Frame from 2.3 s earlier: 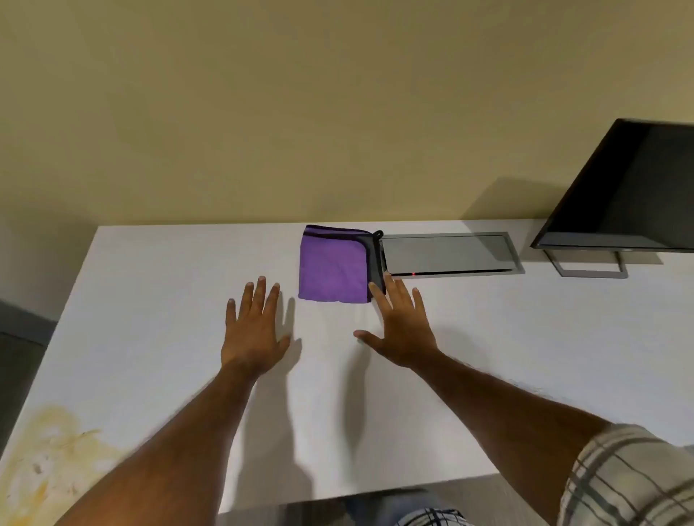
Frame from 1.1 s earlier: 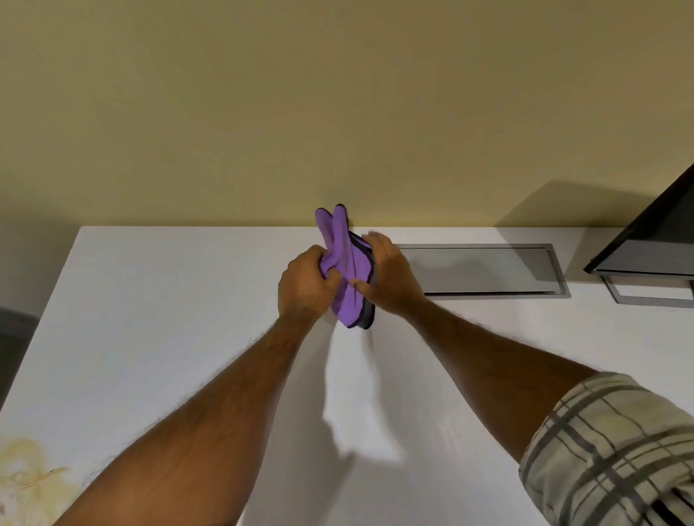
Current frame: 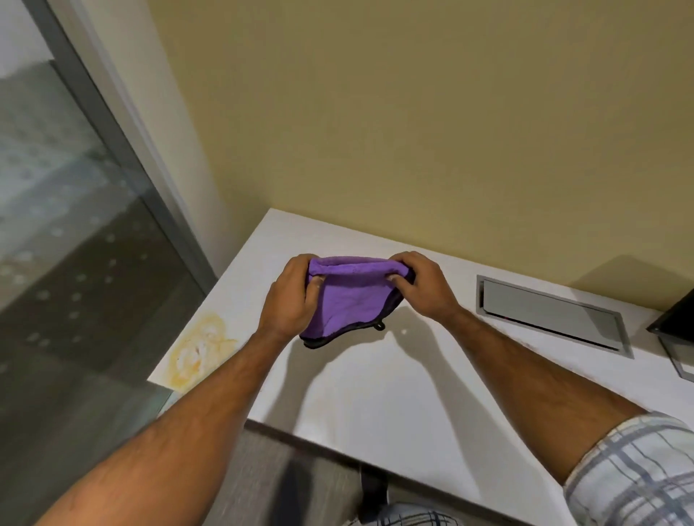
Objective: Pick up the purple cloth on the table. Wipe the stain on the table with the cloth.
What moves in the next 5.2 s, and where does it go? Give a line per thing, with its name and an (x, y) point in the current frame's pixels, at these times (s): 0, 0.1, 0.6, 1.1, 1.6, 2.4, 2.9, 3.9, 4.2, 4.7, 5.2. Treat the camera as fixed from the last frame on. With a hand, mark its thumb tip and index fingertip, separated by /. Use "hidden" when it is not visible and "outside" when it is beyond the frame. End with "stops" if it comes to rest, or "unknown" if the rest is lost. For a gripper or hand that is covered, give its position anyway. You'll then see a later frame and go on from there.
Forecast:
purple cloth with black trim: (351, 297) (325, 320) (266, 402) (260, 393) (262, 388) (263, 395) (261, 393) (265, 369) (271, 394) (239, 394) (261, 368)
left hand: (312, 276)/(314, 270) (288, 292)/(290, 284) (224, 371)/(222, 359) (224, 387)/(220, 375) (193, 431)/(185, 415) (185, 462)/(182, 449) (173, 473)/(154, 453) (151, 465)/(131, 443) (161, 466)/(140, 437) (161, 464)/(137, 438) (158, 468)/(133, 440)
right hand: (388, 279)/(384, 270) (370, 293)/(365, 282) (306, 356)/(300, 343) (281, 363)/(281, 340) (239, 437)/(241, 379) (253, 422)/(243, 397) (241, 408)/(243, 384) (240, 377)/(247, 357) (266, 419)/(259, 397) (239, 425)/(228, 404) (241, 385)/(247, 367)

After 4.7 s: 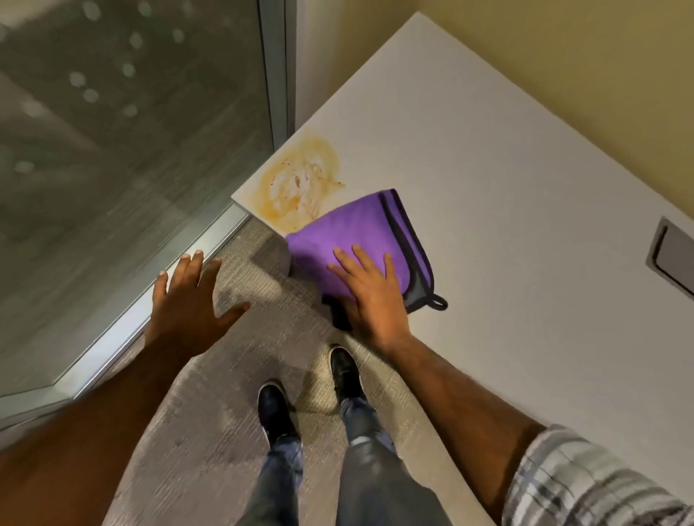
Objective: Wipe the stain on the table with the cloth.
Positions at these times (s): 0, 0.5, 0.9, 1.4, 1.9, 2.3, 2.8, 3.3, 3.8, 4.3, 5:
purple cloth with black trim: (363, 255) (397, 234) (398, 250) (364, 250) (369, 234) (394, 248) (383, 252) (360, 243) (372, 210) (383, 176) (367, 133)
left hand: (249, 300)/(216, 260) (244, 303)/(212, 260) (248, 298)/(215, 256) (238, 307)/(205, 270) (233, 307)/(204, 273) (236, 300)/(207, 269) (233, 299)/(204, 270) (232, 296)/(200, 263) (233, 281)/(205, 255) (234, 281)/(206, 261) (238, 271)/(210, 250)
right hand: (344, 290)/(335, 261) (359, 244)/(361, 225) (377, 269)/(378, 255) (325, 279)/(318, 250) (317, 236)/(322, 213) (349, 243)/(359, 222) (341, 253)/(344, 230) (324, 250)/(322, 226) (324, 199)/(329, 181) (339, 151)/(346, 148) (330, 117)/(332, 122)

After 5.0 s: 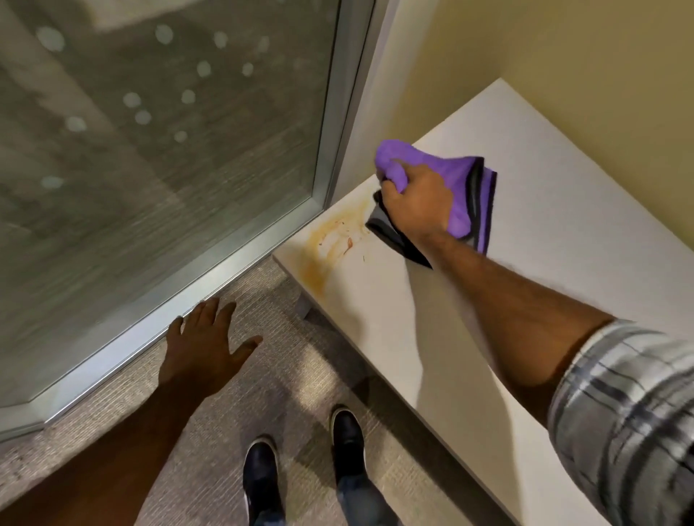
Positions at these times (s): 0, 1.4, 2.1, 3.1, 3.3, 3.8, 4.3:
purple cloth with black trim: (434, 202) (413, 221) (418, 227) (351, 246) (342, 282) (463, 317) (393, 295)
left hand: (258, 335)/(231, 301) (245, 360)/(218, 322) (220, 373)/(193, 335) (238, 405)/(213, 364) (240, 407)/(215, 367) (236, 400)/(214, 358) (243, 405)/(221, 363)
right hand: (396, 179)/(395, 183) (363, 202)/(361, 185) (365, 208)/(366, 188) (293, 257)/(289, 224) (295, 323)/(282, 286) (419, 296)/(419, 273) (338, 310)/(338, 271)

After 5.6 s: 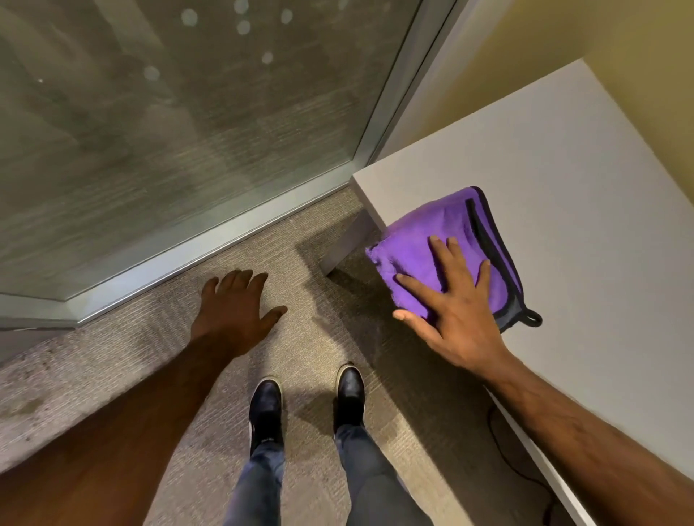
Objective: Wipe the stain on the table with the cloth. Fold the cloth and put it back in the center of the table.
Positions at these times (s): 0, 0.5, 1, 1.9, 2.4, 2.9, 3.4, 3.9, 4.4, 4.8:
purple cloth with black trim: (448, 260) (424, 224) (388, 186) (414, 167) (392, 191) (436, 236) (489, 310) (502, 324) (490, 325) (531, 338)
left hand: (284, 305)/(263, 269) (283, 296)/(263, 263) (276, 292)/(255, 264) (293, 293)/(271, 265) (287, 284)/(264, 251) (295, 295)/(276, 258) (369, 297)/(347, 262) (463, 294)/(448, 263) (473, 287)/(453, 260) (504, 283)/(502, 277)
right hand: (398, 307)/(400, 270) (382, 259)/(370, 216) (344, 186)/(342, 167) (360, 164)/(365, 155) (365, 235)/(347, 209) (404, 299)/(388, 275) (450, 367)/(434, 340) (509, 344)/(518, 325) (507, 332)/(533, 313) (533, 348)/(561, 344)

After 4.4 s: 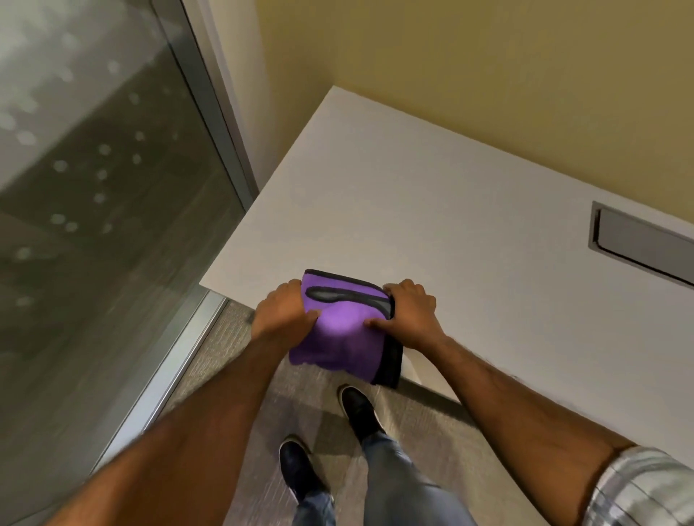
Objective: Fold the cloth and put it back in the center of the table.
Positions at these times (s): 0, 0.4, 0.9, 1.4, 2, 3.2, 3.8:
purple cloth with black trim: (344, 326) (355, 327) (395, 333) (540, 321) (625, 207) (557, 207) (567, 205)
left hand: (321, 307)/(304, 293) (324, 299)/(322, 295) (421, 299)/(426, 281) (547, 294)/(528, 229) (575, 175)/(572, 164) (549, 214)/(537, 190) (556, 225)/(529, 198)
right hand: (363, 321)/(384, 291) (378, 324)/(394, 310) (420, 326)/(437, 273) (563, 275)/(574, 261) (665, 202)/(669, 206) (551, 214)/(565, 195) (545, 235)/(565, 209)

